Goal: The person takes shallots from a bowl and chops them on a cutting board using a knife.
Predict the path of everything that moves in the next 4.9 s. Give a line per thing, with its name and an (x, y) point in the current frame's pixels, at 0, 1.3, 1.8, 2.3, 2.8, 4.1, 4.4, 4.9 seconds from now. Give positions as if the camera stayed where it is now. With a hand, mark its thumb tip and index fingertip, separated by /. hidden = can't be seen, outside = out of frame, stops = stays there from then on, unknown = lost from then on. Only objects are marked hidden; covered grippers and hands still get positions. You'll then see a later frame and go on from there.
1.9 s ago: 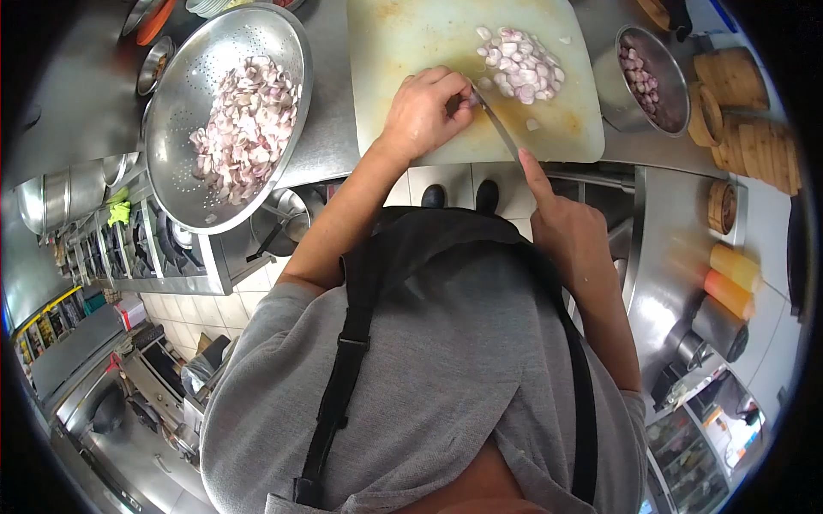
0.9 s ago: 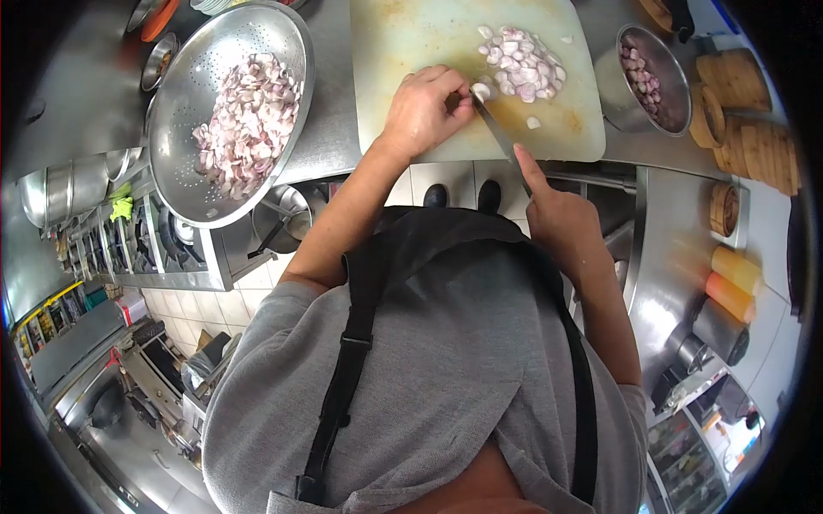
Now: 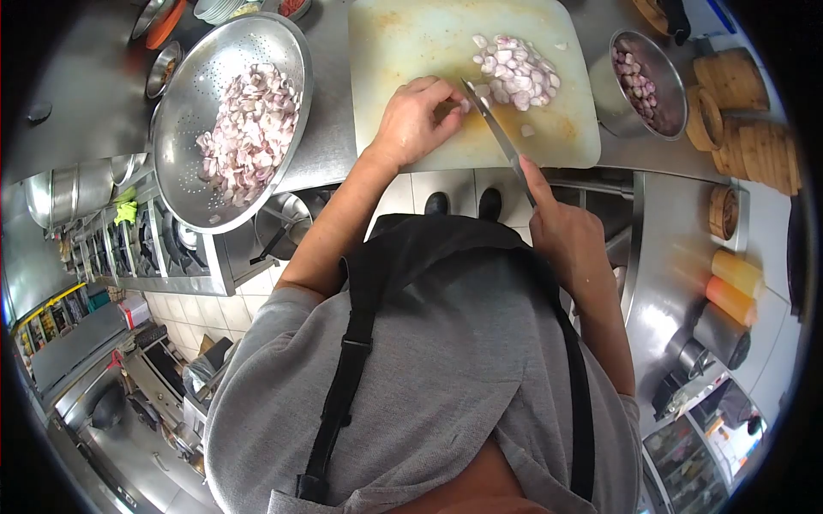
kitchen knife with yellow handle: (508, 149) (501, 150) (500, 151) (504, 156) (504, 155) (567, 140) (588, 150) (591, 164)
left hand: (457, 110)/(456, 100) (458, 108)/(458, 101) (459, 109)/(457, 102) (458, 109)/(456, 102) (460, 110)/(457, 102) (541, 88)/(527, 30) (515, 32)/outside (650, 76)/(653, 68)
right hand: (541, 215)/(529, 157) (533, 213)/(515, 156) (532, 212)/(514, 154) (539, 225)/(525, 162) (538, 222)/(522, 162) (577, 200)/(584, 158) (590, 220)/(606, 182) (587, 227)/(604, 192)

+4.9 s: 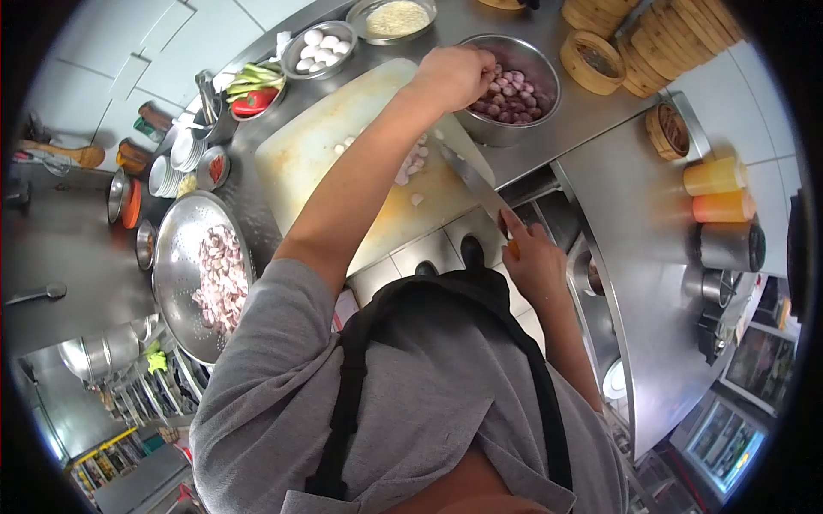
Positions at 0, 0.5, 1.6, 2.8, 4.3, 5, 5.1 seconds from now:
kitchen knife with yellow handle: (485, 193) (488, 198) (399, 223) (384, 233) (388, 229) (396, 224) (395, 217)
left hand: (489, 76)/(491, 65) (465, 86)/(459, 83) (343, 216)/(333, 211) (342, 220)/(334, 213) (347, 214)/(342, 209) stops
right hand: (510, 248)/(508, 210) (506, 251)/(506, 210) (449, 268)/(416, 221) (441, 275)/(396, 238) (439, 263)/(396, 227) (440, 257)/(407, 219) (441, 254)/(410, 214)

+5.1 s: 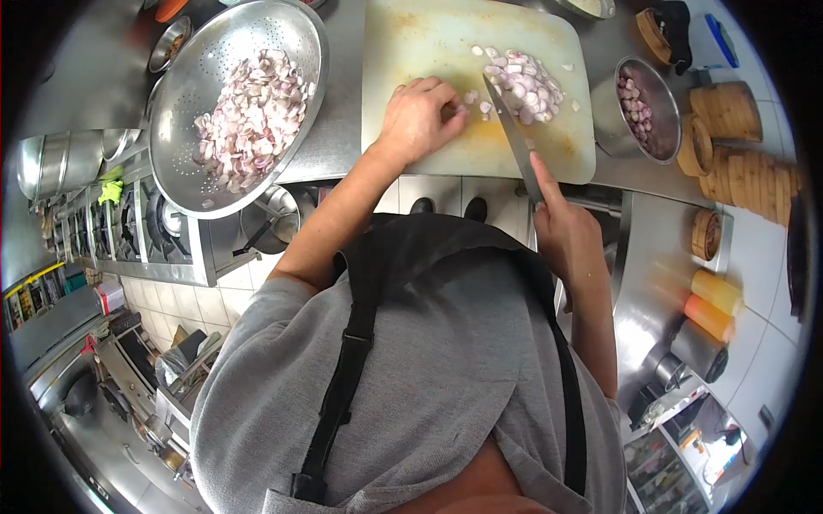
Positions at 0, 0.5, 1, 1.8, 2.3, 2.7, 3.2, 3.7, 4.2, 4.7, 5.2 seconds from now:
kitchen knife with yellow handle: (519, 149) (501, 157) (498, 157) (496, 155) (501, 157) (499, 159) (506, 151) (549, 142) (562, 168) (586, 192) (578, 211)
left hand: (455, 113)/(453, 102) (454, 118)/(452, 106) (456, 117)/(456, 108) (453, 113)/(453, 107) (454, 115)/(453, 108) (453, 114)/(453, 108) (449, 105)/(447, 100) (456, 91)/(447, 71) (510, 70)/(505, 24) (647, 93)/(655, 79) (624, 102)/(633, 106)
right hand: (542, 210)/(537, 156) (530, 221)/(516, 167) (528, 225)/(510, 173) (527, 219)/(511, 164) (534, 219)/(518, 161) (529, 221)/(514, 165) (532, 205)/(519, 151) (563, 207)/(561, 154) (571, 233)/(578, 193) (577, 253)/(596, 220) (568, 265)/(588, 235)

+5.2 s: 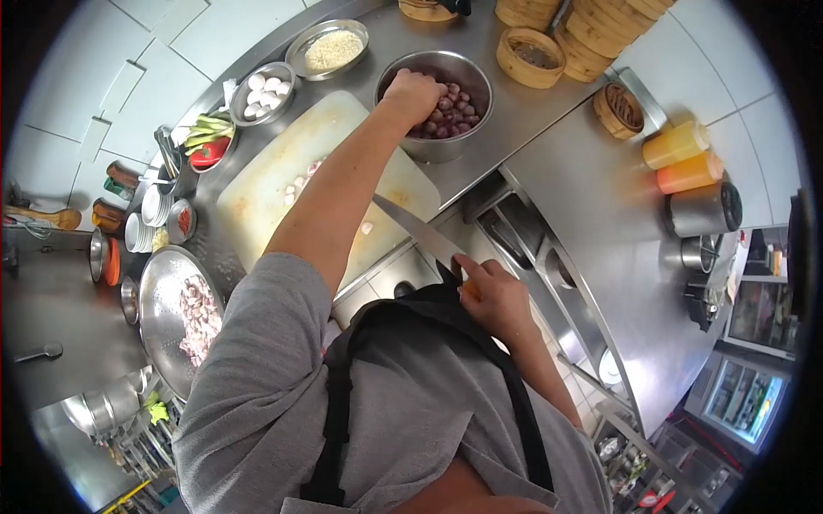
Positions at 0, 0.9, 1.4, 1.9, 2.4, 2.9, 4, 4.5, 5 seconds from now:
kitchen knife with yellow handle: (437, 244) (395, 241) (344, 271) (341, 269) (344, 264) stops
peeled purple shallot: hidden (290, 226) (296, 256) (301, 252) (299, 253) (299, 254) (306, 248) stops
left hand: (426, 103)/(439, 95) (291, 232)/(283, 220) (297, 262)/(292, 256) (301, 259)/(295, 255) (298, 261)/(294, 259) (300, 260)/(295, 258) (308, 254)/(301, 251) stops
right hand: (466, 292)/(461, 256) (440, 290)/(423, 248) (408, 302)/(361, 273) (410, 304)/(356, 274) (412, 294)/(359, 269) (408, 287)/(358, 265) (406, 294)/(362, 262) (405, 296)/(355, 269) (406, 293)/(359, 263)

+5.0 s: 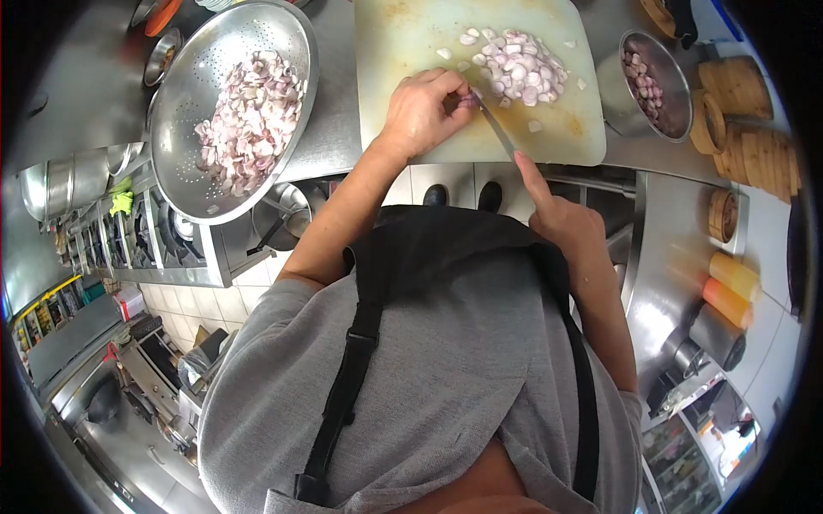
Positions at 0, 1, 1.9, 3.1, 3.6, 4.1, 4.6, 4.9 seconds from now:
right hand: (540, 215)/(520, 155) (538, 218)/(520, 155) (546, 221)/(533, 158) (535, 214)/(514, 156) (545, 223)/(531, 158) (538, 230)/(522, 166) (540, 223)/(525, 160) (545, 244)/(527, 170)

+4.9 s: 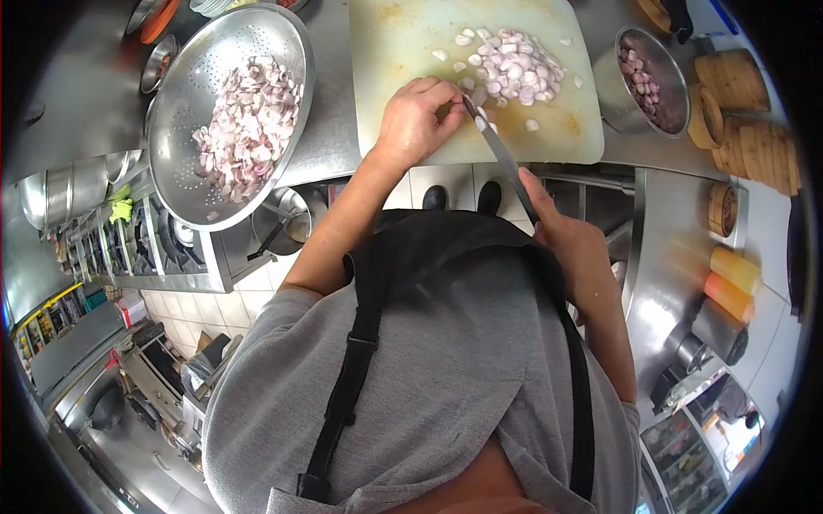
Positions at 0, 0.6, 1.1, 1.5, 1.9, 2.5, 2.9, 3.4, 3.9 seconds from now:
kitchen knife with yellow handle: (504, 158) (501, 154) (509, 138) (544, 121) (561, 127) (580, 146) (571, 174) (608, 197) (619, 219)
pile of sliced shallots: (516, 67) (516, 67) (516, 67) (516, 63) (518, 64) (534, 63) stops
left hand: (455, 107)/(455, 100) (457, 109)/(455, 103) (442, 95)/(440, 86) (446, 96)/(440, 89) (498, 91)/(489, 77) (512, 64)/(501, 25) (522, 63)/(506, 21) (638, 74)/(641, 62) (620, 66)/(614, 60)
right hand: (545, 244)/(525, 170) (536, 237)/(522, 170) (539, 201)/(524, 140) (566, 177)/(559, 120) (578, 195)/(578, 137) (593, 212)/(596, 169) (588, 233)/(580, 194) (608, 256)/(611, 222) (611, 272)/(617, 246)

